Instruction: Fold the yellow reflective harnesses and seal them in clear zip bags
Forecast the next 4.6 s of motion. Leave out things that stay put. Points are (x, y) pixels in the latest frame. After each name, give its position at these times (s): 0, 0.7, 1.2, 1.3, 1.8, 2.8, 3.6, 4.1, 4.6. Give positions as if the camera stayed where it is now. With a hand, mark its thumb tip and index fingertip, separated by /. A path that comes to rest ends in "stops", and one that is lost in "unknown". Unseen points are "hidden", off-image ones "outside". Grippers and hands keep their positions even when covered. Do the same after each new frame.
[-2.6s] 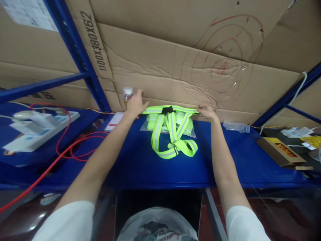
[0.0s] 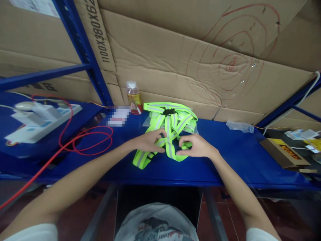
left hand: (165, 153)/(166, 143) (170, 146)/(174, 146) (176, 148)/(176, 141) (175, 148)/(177, 139) (175, 148)/(177, 139) (173, 145)/(178, 139) (176, 148)/(182, 144) (173, 142)/(175, 146) unknown
right hand: (176, 154)/(179, 147) (203, 185)/(186, 171) (188, 152)/(194, 149) (189, 151)/(196, 149) (212, 167)/(219, 152) (194, 168)/(197, 159) (192, 159)/(188, 156) (212, 159)/(208, 157) (216, 158)/(212, 155)

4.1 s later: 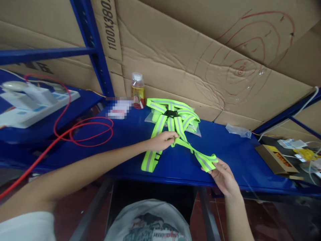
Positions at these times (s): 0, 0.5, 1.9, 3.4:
right hand: (213, 161)/(208, 159) (217, 160)/(213, 157) (201, 195)/(199, 194) (201, 128)/(203, 126)

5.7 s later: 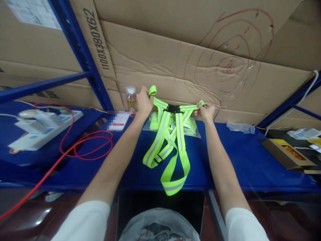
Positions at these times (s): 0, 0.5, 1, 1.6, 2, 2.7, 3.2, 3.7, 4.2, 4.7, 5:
yellow reflective harness: (170, 135) (170, 141) (170, 141) (170, 142) (170, 143) (169, 143) (169, 143) (168, 144) (171, 128) (179, 106) (191, 102)
left hand: (151, 96)/(150, 94) (175, 110)/(174, 104) (182, 116)/(175, 109) (180, 116)/(179, 116) (180, 121)/(179, 120) (173, 112)/(172, 108) (173, 118)/(169, 114) (170, 122)/(167, 118) (177, 106)/(180, 98) (189, 101)/(185, 88) (212, 99)/(200, 87)
right hand: (196, 101)/(199, 104) (189, 100)/(194, 101) (187, 99)/(190, 102) (190, 98)/(191, 98) (174, 103)/(179, 97) (175, 113)/(176, 111) (174, 116)/(176, 112) (175, 119)/(177, 116) (183, 109)/(186, 108) (192, 101)/(191, 93) (206, 103)/(208, 88)

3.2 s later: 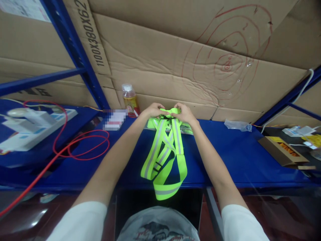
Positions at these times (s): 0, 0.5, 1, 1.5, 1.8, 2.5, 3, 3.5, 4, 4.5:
yellow reflective harness: (167, 142) (166, 143) (169, 127) (177, 104) (188, 99) (169, 131) (170, 131) (170, 132) (170, 131) (167, 133)
left hand: (170, 116)/(166, 112) (168, 120)/(164, 117) (175, 104)/(178, 96) (187, 99)/(183, 85) (210, 96)/(198, 84) (172, 114)/(171, 109) (174, 117)/(176, 109) (169, 119)/(174, 113) (169, 118)/(172, 110) (167, 119)/(169, 117)
right hand: (172, 115)/(174, 111) (173, 118)/(175, 114) (180, 107)/(184, 106) (190, 99)/(188, 91) (204, 100)/(206, 85) (177, 115)/(174, 109) (183, 114)/(180, 111) (179, 115)/(180, 107) (180, 120)/(181, 110) (170, 122)/(174, 120)

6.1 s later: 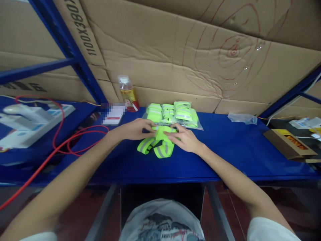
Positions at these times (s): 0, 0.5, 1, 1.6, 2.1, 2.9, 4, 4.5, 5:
yellow reflective harness: (160, 137) (161, 137) (162, 143) (161, 148) (165, 140) (167, 121) (159, 129) (164, 132) (162, 128)
clear zip bag: (242, 118) (242, 118) (242, 118) (242, 118) (242, 118) (242, 118) (242, 118) (226, 112) (191, 133)
left hand: (153, 136)/(157, 135) (157, 139)/(156, 129) (151, 141)/(153, 138) (150, 147)/(160, 138) (155, 142)/(160, 131) (158, 116)/(162, 116) (157, 115)/(161, 118) (164, 125)/(166, 123) (162, 120)/(162, 122)
right hand: (168, 139)/(164, 134) (169, 141)/(169, 130) (166, 145)/(170, 144) (165, 147)/(166, 133) (167, 149)/(172, 139) (171, 130)/(178, 122) (221, 108)/(224, 104) (229, 111)/(225, 114) (200, 121)/(203, 124)

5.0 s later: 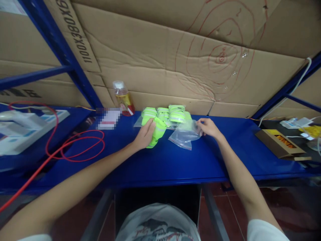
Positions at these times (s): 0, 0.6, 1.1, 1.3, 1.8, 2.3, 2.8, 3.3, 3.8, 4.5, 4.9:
yellow reflective harness: (156, 131) (157, 133) (161, 144) (161, 142) (161, 140) (158, 136) (159, 136) (159, 135) (164, 136) stops
clear zip bag: (186, 135) (183, 132) (178, 131) (176, 130) (175, 129) (174, 124) (175, 123) (174, 126) (174, 120) (169, 119) (171, 120)
left hand: (156, 123)/(157, 126) (161, 128)/(160, 131) (169, 146)/(167, 137) (168, 141)/(165, 129) (168, 136)/(165, 133) (162, 126)/(158, 128) (163, 128)/(160, 128) (160, 124)/(156, 128) (163, 139)/(161, 129) (164, 135)/(158, 131) (159, 126)/(156, 130)
right hand: (194, 124)/(197, 126) (176, 138)/(182, 140) (174, 137)/(178, 139) (174, 137)/(177, 139) (172, 139)/(175, 139) (171, 137)/(169, 130) (174, 134)/(178, 137) (162, 143)/(165, 147) (173, 140)/(175, 143) (164, 153)/(164, 129) (167, 144)/(162, 128)

